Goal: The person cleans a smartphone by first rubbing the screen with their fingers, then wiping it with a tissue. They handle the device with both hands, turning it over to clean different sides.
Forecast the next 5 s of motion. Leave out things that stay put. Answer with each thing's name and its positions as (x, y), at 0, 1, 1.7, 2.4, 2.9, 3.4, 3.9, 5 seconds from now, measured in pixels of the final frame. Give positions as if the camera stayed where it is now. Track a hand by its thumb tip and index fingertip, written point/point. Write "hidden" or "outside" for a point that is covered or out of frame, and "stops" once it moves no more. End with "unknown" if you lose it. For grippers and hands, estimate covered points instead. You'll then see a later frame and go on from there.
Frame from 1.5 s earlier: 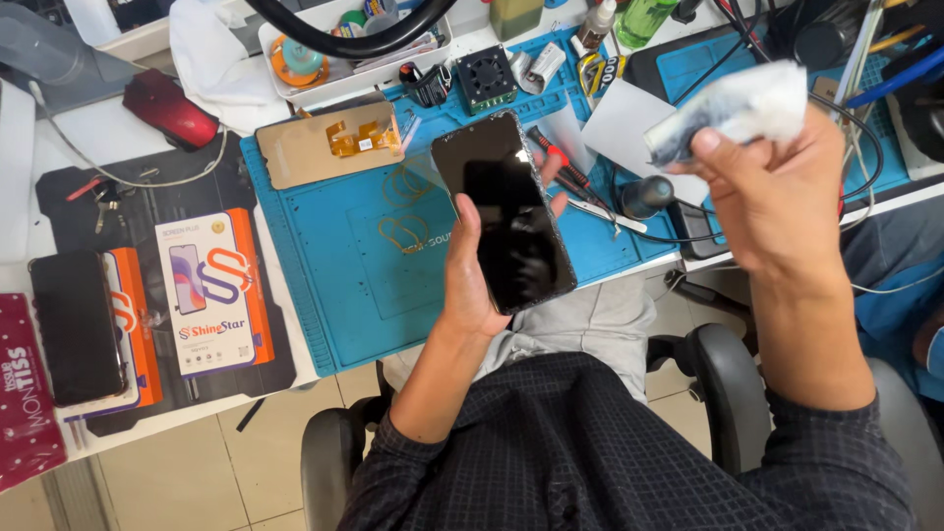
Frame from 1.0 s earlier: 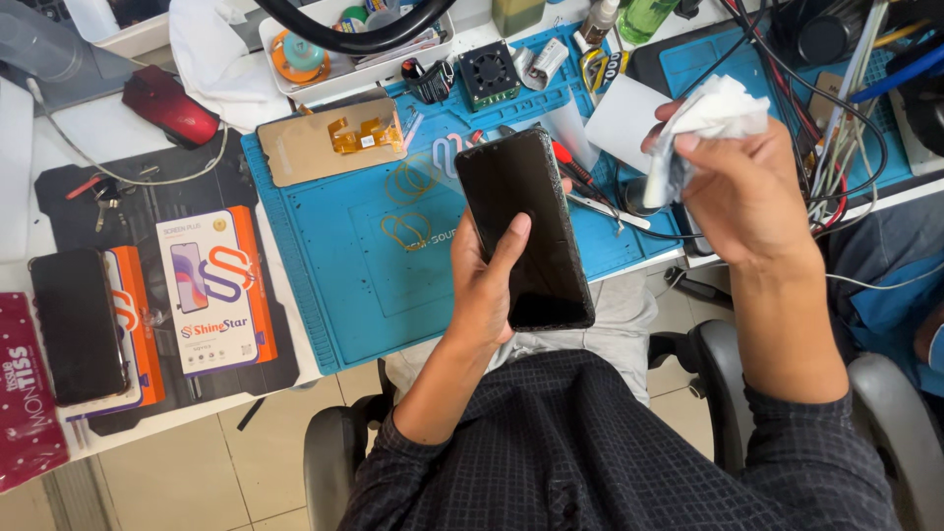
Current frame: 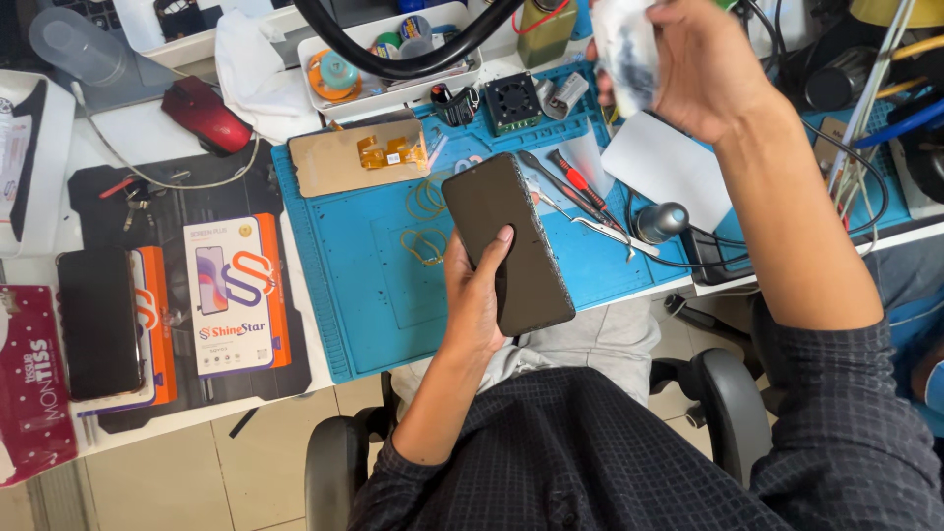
black smartphone: (507, 243) (527, 236) (539, 240) (531, 237) (534, 239) (530, 235) (529, 236) (518, 237)
crumpled white tissue: (627, 53) (606, 127) (596, 147) (597, 153) (598, 164) (607, 164) (594, 165) (571, 156)
left hand: (507, 231)/(500, 203) (531, 230)/(540, 191) (543, 238)/(555, 206) (533, 236)/(548, 208) (537, 237)/(549, 206) (536, 238)/(553, 206) (538, 236)/(552, 211) (523, 238)/(535, 208)
right hand: (656, 11)/(598, 18) (612, 109)/(592, 68) (598, 136)/(612, 98) (586, 154)/(585, 132) (577, 167)/(584, 141) (585, 180)/(581, 153) (577, 184)/(575, 152) (560, 167)/(554, 150)

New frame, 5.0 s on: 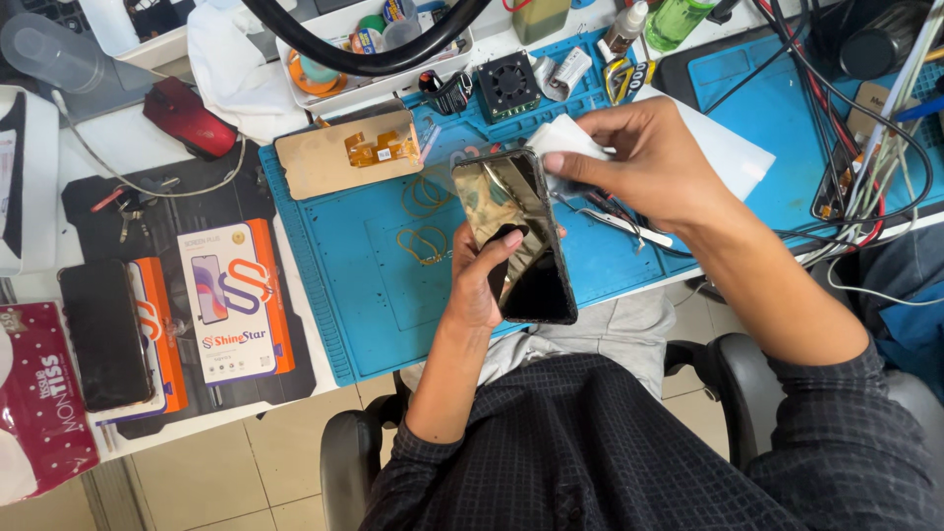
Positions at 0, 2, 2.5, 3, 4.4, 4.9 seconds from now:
crumpled white tissue: (566, 150) outside hidden hidden outside outside
left hand: (518, 238)/(531, 205) (502, 236)/(515, 215) (500, 235)/(514, 204) stops
right hand: (554, 164)/(548, 145) (570, 19)/outside unknown

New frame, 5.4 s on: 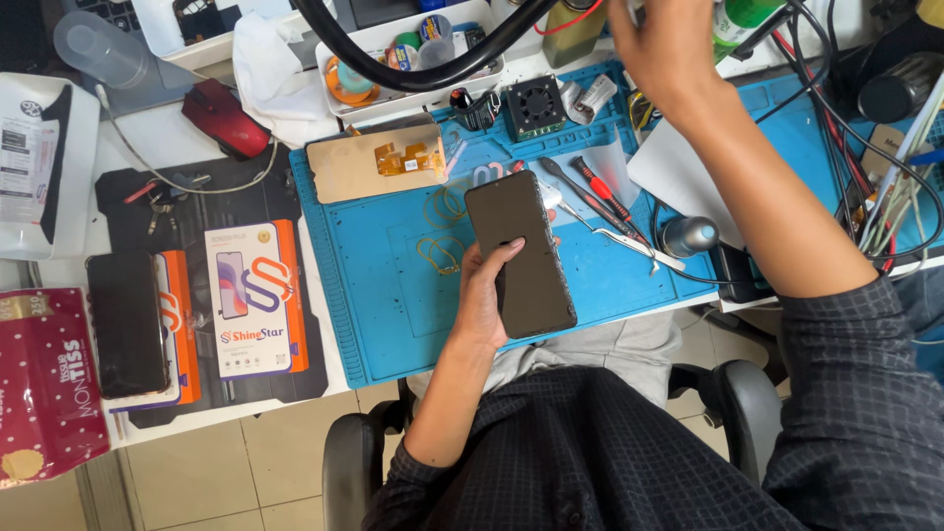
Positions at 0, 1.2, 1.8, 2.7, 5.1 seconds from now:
black smartphone: (521, 254) (526, 253) (530, 256) (545, 253) (563, 290)
crumpled white tissue: hidden (583, 10) (570, 7) (570, 3) (675, 104)
left hand: (520, 242)/(533, 218) (526, 242)/(538, 221) (530, 243)/(543, 224) (547, 241)/(561, 223) (580, 281)/(570, 231)
right hand: (612, 17)/(616, 2) (610, 30)/(601, 9) (613, 26)/(600, 14) (612, 30)/(598, 11) (701, 65)/(679, 63)

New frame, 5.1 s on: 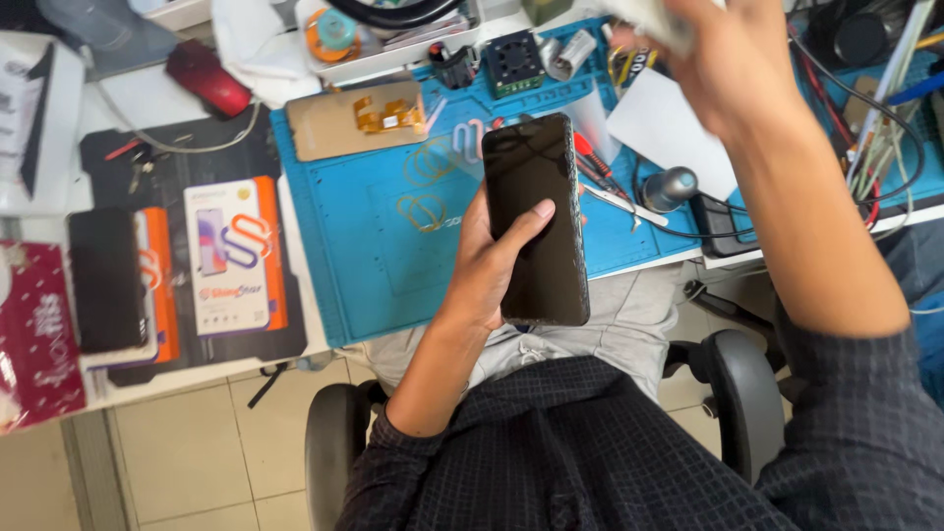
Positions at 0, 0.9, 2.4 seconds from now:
black smartphone: (535, 220) (618, 216) (640, 231)
crumpled white tissue: (649, 19) (646, 281) (687, 249)
left hand: (551, 207)/(543, 159) (635, 199)/(623, 101) (653, 244)/(656, 134)
right hand: outside (644, 282)/(610, 276) (683, 254)/(680, 236)

